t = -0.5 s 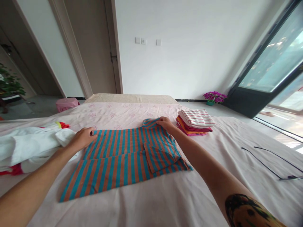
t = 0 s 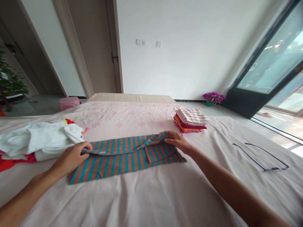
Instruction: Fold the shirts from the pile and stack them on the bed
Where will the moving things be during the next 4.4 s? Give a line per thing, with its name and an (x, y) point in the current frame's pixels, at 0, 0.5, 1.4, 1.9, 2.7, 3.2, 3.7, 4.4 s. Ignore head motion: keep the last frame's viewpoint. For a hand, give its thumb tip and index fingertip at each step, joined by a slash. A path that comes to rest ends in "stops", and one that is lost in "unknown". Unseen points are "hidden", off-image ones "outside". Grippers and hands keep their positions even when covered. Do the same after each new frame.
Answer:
right hand: (165, 141)/(163, 137) (173, 149)/(167, 141) (171, 141)/(166, 133) (164, 140)/(162, 136) (173, 129)/(169, 127) (180, 141)/(171, 139) (176, 147)/(174, 146) (153, 160)/(149, 158)

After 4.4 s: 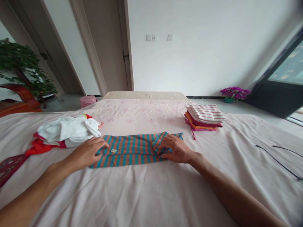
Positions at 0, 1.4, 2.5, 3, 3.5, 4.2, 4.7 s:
teal and orange striped shirt: (136, 149) (142, 149) (139, 150) (150, 149) (156, 149) stops
left hand: (102, 152)/(109, 149) (121, 153)/(123, 141) (109, 146)/(110, 142) (140, 141)/(137, 137) (151, 142)/(148, 139) (153, 150)/(152, 139) (153, 150)/(151, 139)
right hand: (162, 155)/(158, 153) (162, 149)/(160, 136) (152, 151)/(150, 139) (152, 151)/(151, 138) (153, 150)/(151, 138) (163, 140)/(158, 137) (170, 134)/(166, 128)

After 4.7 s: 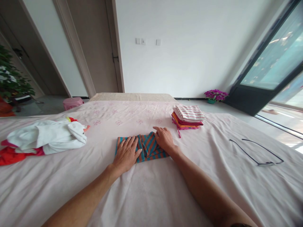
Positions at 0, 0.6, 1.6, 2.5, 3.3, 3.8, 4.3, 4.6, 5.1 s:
teal and orange striped shirt: (145, 147) (145, 147) (145, 147) (143, 149) (132, 149) (145, 151) (151, 147) (157, 148) (156, 150)
left hand: (140, 149)/(139, 139) (140, 149)/(138, 139) (139, 148)/(138, 138) (121, 141)/(116, 134) (115, 141)/(115, 137) (147, 137)/(143, 127) (142, 139)/(145, 131) (156, 144)/(153, 134) (154, 143)/(155, 136)
right hand: (157, 133)/(154, 128) (155, 134)/(151, 132) (157, 133)/(155, 131) (149, 142)/(147, 141) (138, 151)/(132, 152) (148, 131)/(139, 140) (151, 139)/(149, 137) (156, 140)/(154, 137) (161, 140)/(160, 139)

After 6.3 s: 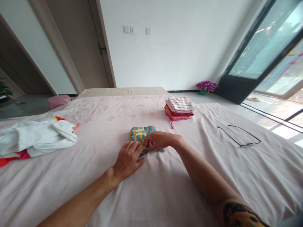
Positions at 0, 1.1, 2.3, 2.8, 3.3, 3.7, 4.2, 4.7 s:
left hand: (144, 156)/(145, 151) (155, 143)/(156, 139) (146, 135)/(145, 136) (152, 136)/(147, 134) (143, 132)/(140, 131) (149, 140)/(151, 138) (153, 148)/(158, 148) (149, 140)/(150, 134)
right hand: (151, 151)/(145, 150) (162, 128)/(159, 127) (151, 133)/(150, 131) (151, 131)/(148, 131) (159, 122)/(156, 120) (154, 130)/(153, 130) (152, 128)/(152, 129) (150, 125)/(148, 120)

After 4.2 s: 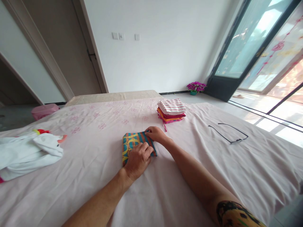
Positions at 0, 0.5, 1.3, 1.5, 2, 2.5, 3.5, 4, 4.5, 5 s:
teal and orange striped shirt: (137, 143) (140, 145) (139, 147) (138, 146) (136, 144) (136, 144) (137, 145) (134, 149) (134, 148) (135, 147)
left hand: (147, 155)/(152, 154) (142, 146)/(142, 140) (143, 159)/(142, 145) (138, 157)/(142, 151) (141, 157)/(141, 151) (140, 157)/(142, 152) (143, 168)/(147, 154) (119, 145)/(126, 144) (125, 147)/(129, 146) (133, 152)/(134, 149)
right hand: (145, 133)/(145, 133) (142, 131)/(140, 125) (141, 140)/(139, 134) (143, 140)/(140, 133) (154, 158)/(139, 150) (151, 158)/(138, 149) (149, 165)/(144, 147) (150, 154)/(144, 150) (140, 161)/(135, 154) (141, 147)/(140, 143)

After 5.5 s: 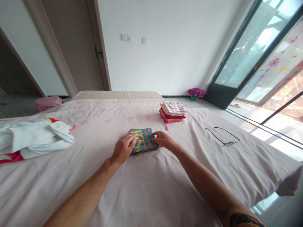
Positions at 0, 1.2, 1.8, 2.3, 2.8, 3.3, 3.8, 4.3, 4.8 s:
teal and orange striped shirt: (143, 140) (117, 145) (120, 143) (122, 144) (121, 144) (122, 142) (119, 143) stops
left hand: (136, 139)/(139, 141) (93, 141)/(91, 134) (106, 156)/(110, 154) (104, 144)/(104, 140) (104, 144)/(102, 141) (105, 145)/(104, 142) (113, 153)/(113, 151) (110, 152)/(112, 151) (114, 152)/(115, 153)
right hand: (154, 141)/(152, 137) (136, 139)/(130, 137) (136, 140)/(130, 137) (136, 140)/(130, 137) (128, 144)/(125, 144) (117, 150)/(117, 151) (122, 147)/(117, 150) (116, 130)/(118, 131) (117, 132)/(117, 133)

